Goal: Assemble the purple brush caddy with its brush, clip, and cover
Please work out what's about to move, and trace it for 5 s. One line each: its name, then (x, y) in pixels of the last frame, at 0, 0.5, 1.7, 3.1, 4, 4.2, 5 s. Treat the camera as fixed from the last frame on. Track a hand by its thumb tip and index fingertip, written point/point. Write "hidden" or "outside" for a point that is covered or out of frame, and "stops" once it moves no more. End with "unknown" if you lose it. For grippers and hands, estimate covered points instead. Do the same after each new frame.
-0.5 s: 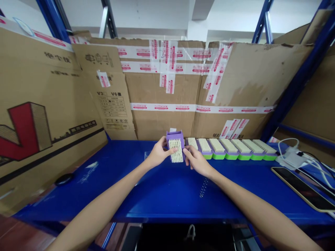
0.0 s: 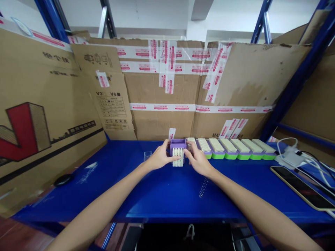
left hand: (181, 158)/(175, 144) (174, 146)/(170, 136) (174, 148)/(173, 138) (176, 164)/(177, 144) (171, 147)/(171, 134) (173, 148)/(171, 134) (173, 155)/(173, 134)

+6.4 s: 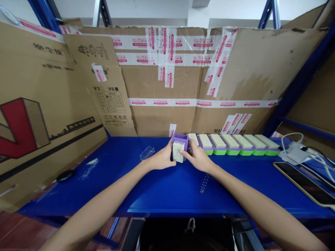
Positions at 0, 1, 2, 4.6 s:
left hand: (176, 162)/(178, 137) (176, 153)/(175, 133) (175, 147)/(173, 135) (179, 162)/(177, 135)

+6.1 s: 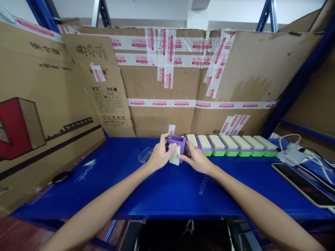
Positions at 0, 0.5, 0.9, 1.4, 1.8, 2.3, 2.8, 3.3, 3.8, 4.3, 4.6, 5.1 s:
left hand: (175, 144)/(172, 136) (176, 152)/(172, 134) (177, 162)/(175, 140) (178, 162)/(176, 140) (178, 159)/(171, 132) (176, 151)/(170, 136) (175, 148)/(167, 137) (178, 149)/(169, 137) (179, 149)/(171, 136) (180, 151)/(174, 133) stops
right hand: (178, 155)/(181, 145) (178, 155)/(181, 145) (181, 151)/(181, 146) (180, 152)/(182, 147) (182, 152)/(183, 148) (179, 155)/(182, 151) (180, 156)/(181, 150) (184, 151)/(182, 150) (181, 155)/(184, 151) (180, 156)/(185, 153) (180, 156)/(184, 153) (181, 156)/(185, 151)

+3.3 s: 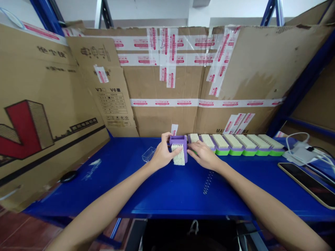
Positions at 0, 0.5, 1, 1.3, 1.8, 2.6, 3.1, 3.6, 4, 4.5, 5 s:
purple brush caddy with white bristles: (178, 150) (179, 150) (179, 150) (179, 150) (179, 150) (180, 150) (180, 151) (182, 152) (182, 152) (183, 153) (186, 154)
green clip with metal spring: (208, 181) (208, 181) (208, 181) (208, 181) (208, 181) (208, 181) (214, 175) (211, 138) (211, 131) (211, 128) (199, 116)
left hand: (181, 148)/(173, 137) (183, 148)/(174, 136) (184, 151)/(177, 133) (183, 150)/(178, 134) (184, 151)/(177, 138) (179, 148)/(177, 135) (180, 149)/(177, 136) (181, 149)/(179, 136) (182, 150)/(179, 137) (183, 152)/(181, 138) (184, 153)/(183, 139)
right hand: (187, 150)/(186, 149) (184, 154)/(187, 150) (183, 156)/(188, 153) (184, 155)/(187, 153) (184, 156)/(189, 150) (194, 155)/(198, 155) (207, 165)/(213, 166) (206, 129)/(205, 134) (207, 127)/(206, 128) (208, 131)/(210, 129) (205, 117)/(209, 114)

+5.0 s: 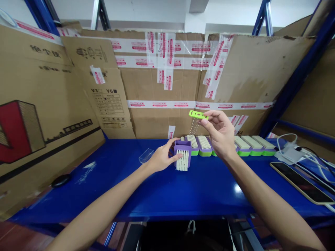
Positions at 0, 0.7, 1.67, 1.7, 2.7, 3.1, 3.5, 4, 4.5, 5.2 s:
green clip with metal spring: (196, 119) (179, 128) (180, 144) (181, 144) (189, 143) stops
left hand: (181, 154)/(179, 140) (181, 155)/(179, 140) (178, 146)/(177, 142) stops
right hand: (202, 118)/(205, 116) (191, 127)/(192, 125) (185, 145)/(186, 142) (185, 144)/(186, 142) (184, 146)/(182, 142) stops

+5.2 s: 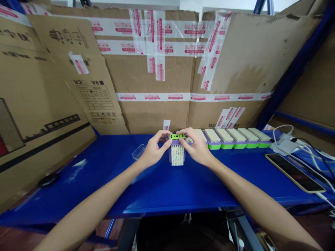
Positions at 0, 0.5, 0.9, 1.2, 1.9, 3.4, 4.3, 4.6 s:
left hand: (172, 140)/(172, 136) (173, 142)/(172, 136) (173, 142)/(172, 136) (173, 142)/(172, 137) (171, 143)/(174, 138) (175, 151)/(171, 135) stops
right hand: (180, 139)/(177, 136) (180, 138)/(178, 137) (180, 139)/(181, 140) (180, 138)/(179, 137) (179, 140)/(178, 140) (187, 134)/(183, 135) stops

